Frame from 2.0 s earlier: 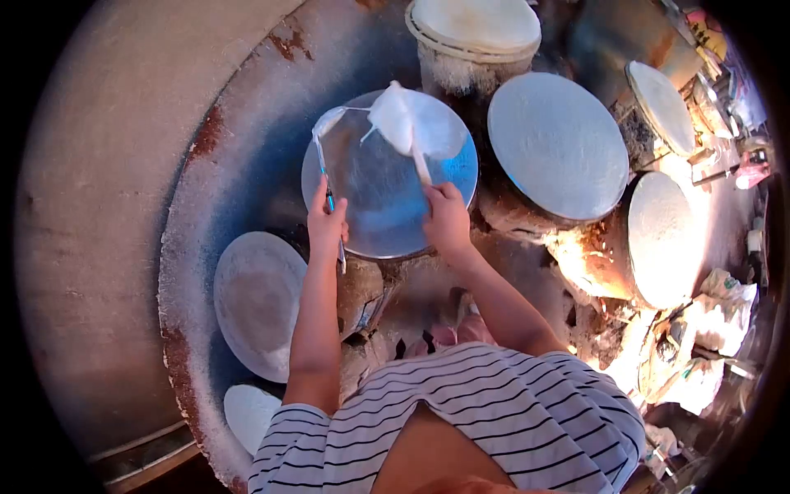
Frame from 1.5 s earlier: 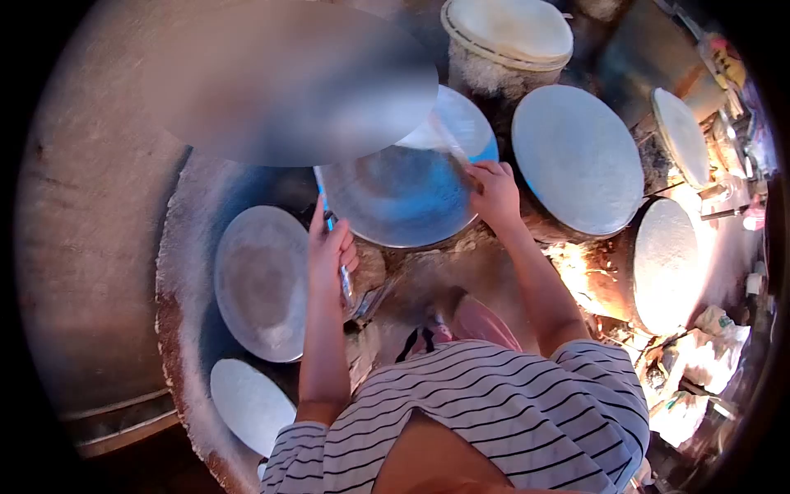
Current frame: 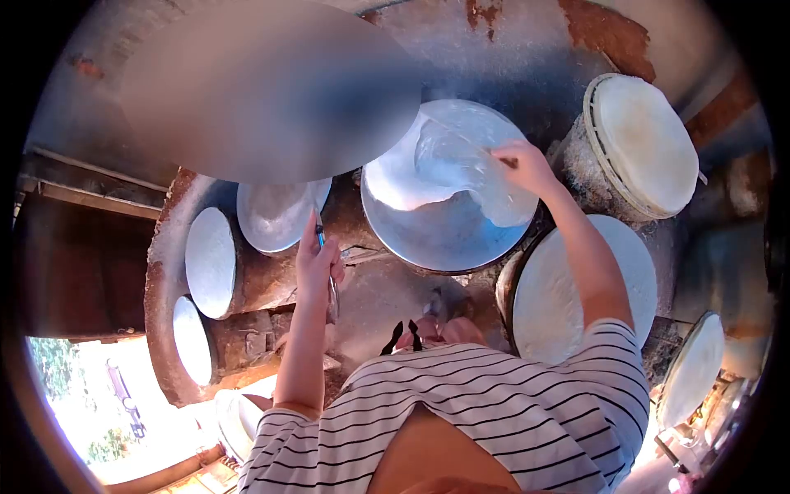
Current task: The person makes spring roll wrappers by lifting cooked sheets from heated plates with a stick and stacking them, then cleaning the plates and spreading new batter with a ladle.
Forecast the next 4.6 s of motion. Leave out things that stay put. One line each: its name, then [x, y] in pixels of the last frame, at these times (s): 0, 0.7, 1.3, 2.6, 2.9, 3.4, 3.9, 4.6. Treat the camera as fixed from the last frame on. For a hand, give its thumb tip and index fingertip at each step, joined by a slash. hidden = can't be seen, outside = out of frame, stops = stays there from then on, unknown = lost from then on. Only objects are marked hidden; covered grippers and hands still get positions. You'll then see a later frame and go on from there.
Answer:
metal ladle: [320, 232] [307, 243] [294, 229] [298, 254] [361, 254] [399, 230] [393, 272] [242, 222]
flat wooden stick: [475, 142] [486, 176] [482, 243] [431, 267] [488, 240] [510, 265] [428, 284] [400, 257]
left hand: [334, 239]/[313, 212] [322, 259]/[304, 231] [308, 266]/[295, 232] [301, 292]/[301, 248] [356, 296]/[361, 249] [395, 242]/[404, 226] [403, 274]/[393, 284] [238, 221]/[230, 236]
right hand: [501, 174]/[490, 168] [528, 196]/[517, 185] [546, 292]/[537, 281] [444, 315]/[451, 301] [483, 281]/[495, 266] [495, 316]/[506, 295] [413, 314]/[425, 302] [402, 314]/[405, 297]

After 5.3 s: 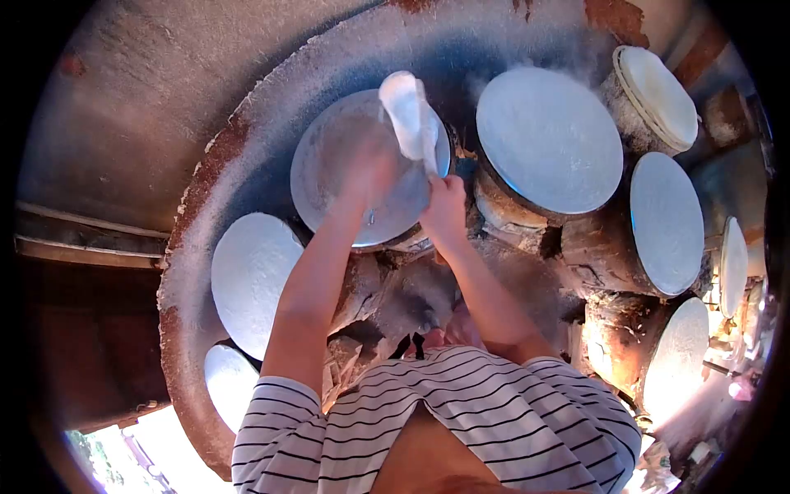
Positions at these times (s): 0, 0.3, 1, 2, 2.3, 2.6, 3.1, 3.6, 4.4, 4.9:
metal ladle: [380, 136] [342, 145] [267, 194] [281, 189] [266, 211] [250, 231] [242, 210] [272, 155] [248, 356] [249, 338]
flat wooden stick: [430, 154] [415, 148] [367, 144] [353, 147] [366, 112] [380, 161] [357, 147] [420, 132] [405, 268] [445, 224]
left hand: [388, 159]/[377, 136] [354, 164]/[346, 142] [289, 207]/[278, 188] [308, 210]/[282, 207] [290, 225]/[265, 227] [278, 247]/[253, 249] [261, 222]/[235, 227] [291, 181]/[258, 178] [281, 345]/[245, 319] [289, 336]/[250, 310]
right hand: [433, 203]/[432, 179] [428, 206]/[423, 187] [387, 183]/[376, 166] [396, 139]/[381, 141] [406, 107]/[394, 105] [426, 124]/[408, 129] [403, 111]/[387, 117] [468, 109]/[454, 110] [419, 287]/[415, 278] [475, 259]/[471, 246]

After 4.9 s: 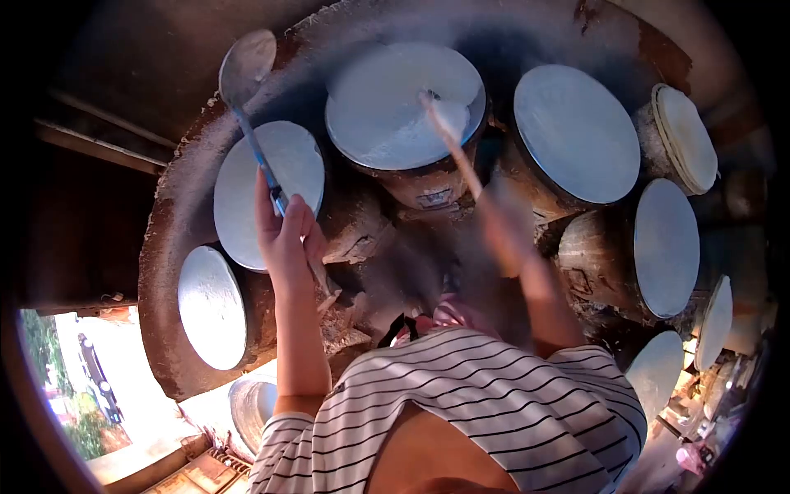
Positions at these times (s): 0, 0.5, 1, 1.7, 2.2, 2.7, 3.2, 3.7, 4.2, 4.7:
metal ladle: [265, 170] [422, 97] [414, 105] [433, 126] [228, 426] [289, 392] [247, 401] [247, 401] [247, 401] hidden
flat wooden stick: [465, 167] [484, 117] [490, 106] [497, 133] [427, 236] [229, 256] [185, 254] [154, 279] [148, 219] [282, 106]
round spring roll wrapper: [211, 306] [211, 306] [211, 306] [211, 306] [211, 306] [211, 306] [211, 306] [203, 322] [168, 285] [271, 196]
left hand: [298, 200]/[267, 168] [420, 123]/[405, 104] [412, 119]/[407, 116] [417, 138]/[417, 154] [244, 441]/[266, 452] [286, 387]/[286, 383] [239, 376]/[240, 374] [228, 350]/[213, 352] [174, 336]/[166, 333] [229, 165]/[216, 154]
right hand: [486, 206]/[484, 195] [505, 145]/[501, 138] [516, 144]/[512, 127] [501, 161]/[499, 144] [475, 272]/[467, 259] [263, 288]/[269, 278] [214, 270]/[216, 261] [172, 283]/[172, 278] [158, 236]/[162, 228] [302, 148]/[311, 142]

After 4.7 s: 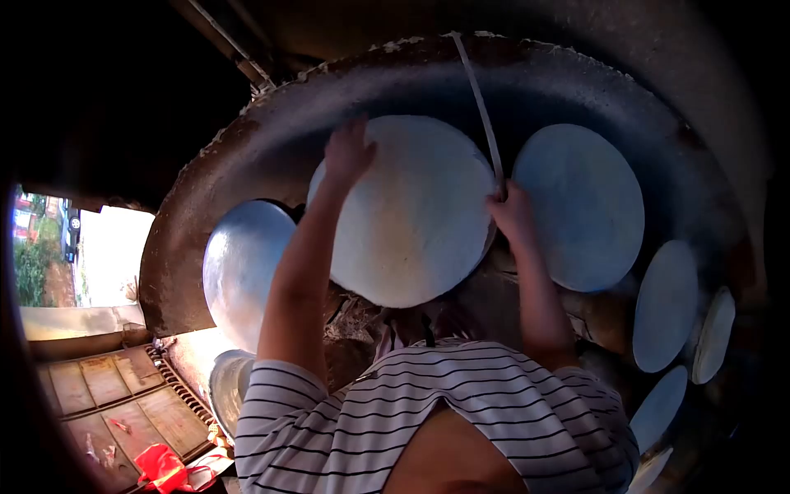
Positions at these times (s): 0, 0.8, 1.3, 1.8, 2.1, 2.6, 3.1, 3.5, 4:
flat wooden stick: [488, 130] [561, 147] [594, 213] [685, 415] hidden [723, 382] [733, 379] [677, 353] [518, 373]
round spring roll wrapper: [405, 210] [415, 203] [438, 333] [629, 408] [734, 380] [718, 344] stops
round spring roll wrapper: [404, 208] [409, 210] [407, 316] [615, 387] [732, 368] [712, 337] hidden hidden hidden
left hand: [373, 143]/[362, 116] [354, 132]/[346, 132] [310, 379]/[305, 367] [687, 388]/[684, 379] unknown
right hand: [486, 197]/[496, 195] [547, 207]/[554, 205] [546, 305]/[552, 293] [630, 445]/[630, 450] [718, 423]/[716, 427] [710, 379]/[709, 378] [710, 387]/[711, 382] [646, 394]/[642, 392] [502, 419]/[502, 431]

